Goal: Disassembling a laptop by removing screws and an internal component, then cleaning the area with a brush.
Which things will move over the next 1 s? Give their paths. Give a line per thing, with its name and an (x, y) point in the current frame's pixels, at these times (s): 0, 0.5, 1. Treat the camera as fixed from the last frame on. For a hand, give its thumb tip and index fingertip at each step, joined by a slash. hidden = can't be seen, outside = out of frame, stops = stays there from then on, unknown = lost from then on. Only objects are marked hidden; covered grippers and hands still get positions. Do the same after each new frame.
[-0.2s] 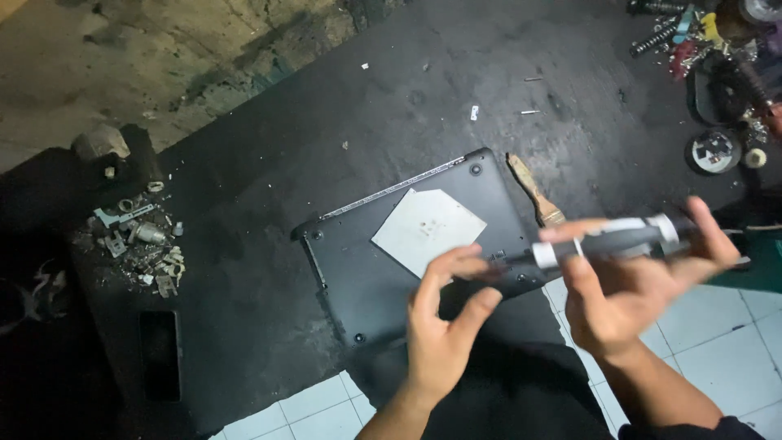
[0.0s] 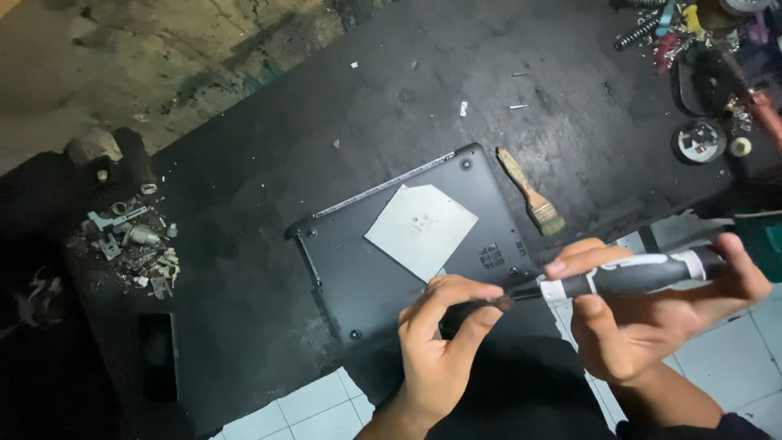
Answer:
black and white screwdriver: (621, 277) (618, 317) (616, 331)
left hand: (494, 304)/(491, 290) (480, 327)/(482, 324) (475, 321)/(477, 325)
right hand: (578, 284)/(687, 241) (579, 330)/(639, 288) (574, 344)/(548, 317)

